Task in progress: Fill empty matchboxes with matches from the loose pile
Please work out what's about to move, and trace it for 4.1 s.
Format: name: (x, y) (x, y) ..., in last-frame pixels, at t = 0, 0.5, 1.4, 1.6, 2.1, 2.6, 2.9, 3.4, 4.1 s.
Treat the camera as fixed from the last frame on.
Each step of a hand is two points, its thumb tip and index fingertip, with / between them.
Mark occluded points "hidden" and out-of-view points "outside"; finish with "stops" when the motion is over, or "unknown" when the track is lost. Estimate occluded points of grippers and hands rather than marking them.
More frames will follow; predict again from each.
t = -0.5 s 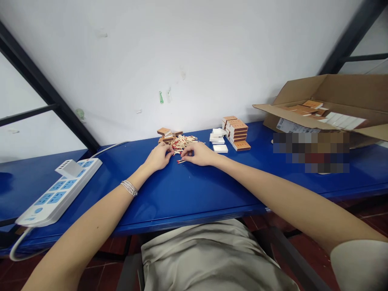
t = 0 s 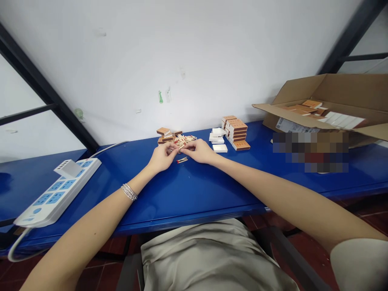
left hand: (179, 150)/(178, 150) (180, 149)/(177, 150) (180, 149)/(176, 150) (182, 149)/(179, 152) (171, 152)/(173, 149) (172, 151)/(173, 152) (178, 148)/(177, 150) stops

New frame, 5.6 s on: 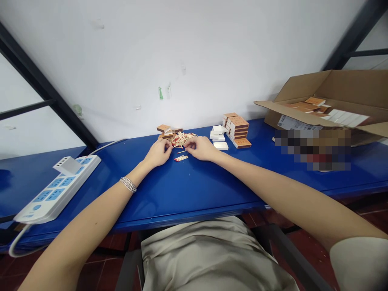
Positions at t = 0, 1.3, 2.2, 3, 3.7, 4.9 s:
red-tipped wooden match: (181, 152) (181, 165) stops
left hand: (172, 147)/(171, 149) (179, 151)/(178, 153) (172, 148)/(172, 150) (178, 150)/(177, 151) stops

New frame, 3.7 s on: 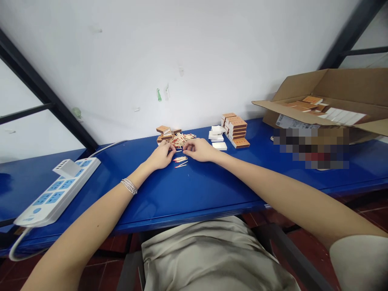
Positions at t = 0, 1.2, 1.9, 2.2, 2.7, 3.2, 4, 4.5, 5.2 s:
right hand: (185, 152)/(184, 151) (186, 154)/(183, 153) (185, 152)/(184, 153) (187, 152)/(184, 152) (189, 153)/(189, 153) (189, 149)/(185, 147) (187, 149)/(187, 151) (192, 149)/(189, 150) (194, 142)/(193, 144)

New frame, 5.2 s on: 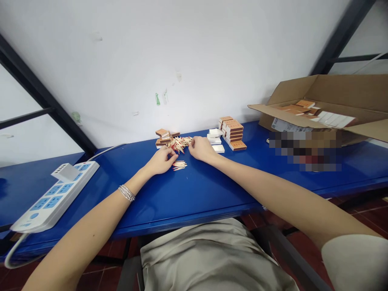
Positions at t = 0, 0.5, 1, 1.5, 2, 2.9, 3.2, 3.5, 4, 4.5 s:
red-tipped wooden match: (189, 143) (179, 153) (178, 157) hidden hidden hidden hidden hidden hidden hidden
red-tipped wooden match: hidden hidden hidden hidden hidden hidden (182, 151) (177, 150) (180, 160) hidden
left hand: (178, 156)/(175, 159) (178, 156)/(178, 154) (175, 160)/(177, 159) (176, 159)/(179, 163) (174, 154)/(176, 153) (175, 157)/(177, 159) (173, 156)/(174, 158) (176, 151)/(175, 151) (177, 161)/(179, 162) (175, 156)/(176, 158)
right hand: (192, 145)/(192, 147) (178, 155)/(179, 154) (186, 152)/(186, 153) (181, 150)/(182, 153) (183, 149)/(183, 148) (184, 154)/(184, 153) (184, 153)/(184, 155) (179, 153)/(178, 154) (188, 149)/(186, 150) (182, 150)/(183, 152)

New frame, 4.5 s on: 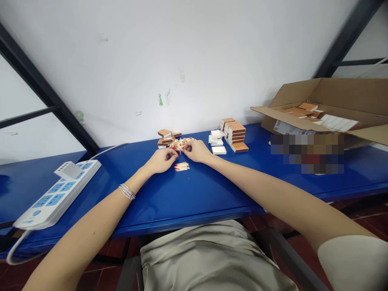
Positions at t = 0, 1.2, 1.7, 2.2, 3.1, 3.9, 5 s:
red-tipped wooden match: hidden (191, 140) (179, 158) (180, 160) hidden hidden hidden
left hand: (177, 156)/(179, 158) (176, 155)/(176, 154) (175, 155)/(176, 154) (179, 160)/(180, 161) (180, 152)/(179, 150) (184, 161)/(182, 163) (181, 154)/(178, 148)
right hand: (184, 150)/(185, 153) (191, 147)/(186, 141) (181, 159)/(180, 157) (188, 153)/(187, 151) (180, 156)/(180, 155) (187, 152)/(184, 152) (178, 153)/(179, 152)

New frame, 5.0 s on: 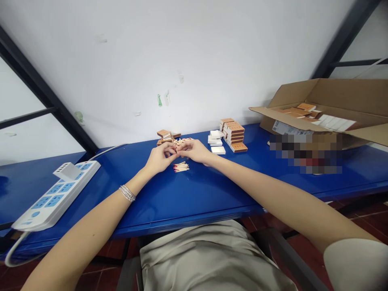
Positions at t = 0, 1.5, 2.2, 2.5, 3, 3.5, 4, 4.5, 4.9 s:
red-tipped wooden match: hidden hidden hidden hidden hidden hidden (183, 146) (178, 153) (181, 160)
left hand: (180, 154)/(177, 149) (174, 158)/(176, 159) (174, 158)/(176, 159) (174, 158)/(176, 158) (173, 159)/(176, 158) (175, 159)/(178, 157) (175, 159)/(178, 156) (178, 152)/(177, 153) (178, 161)/(178, 161)
right hand: (177, 153)/(178, 153) (187, 151)/(186, 152) (184, 151)/(185, 149) (183, 152)/(185, 151) (179, 164)/(179, 162) (185, 153)/(186, 153) (185, 150)/(185, 151) (179, 155)/(179, 156) (188, 152)/(183, 152)

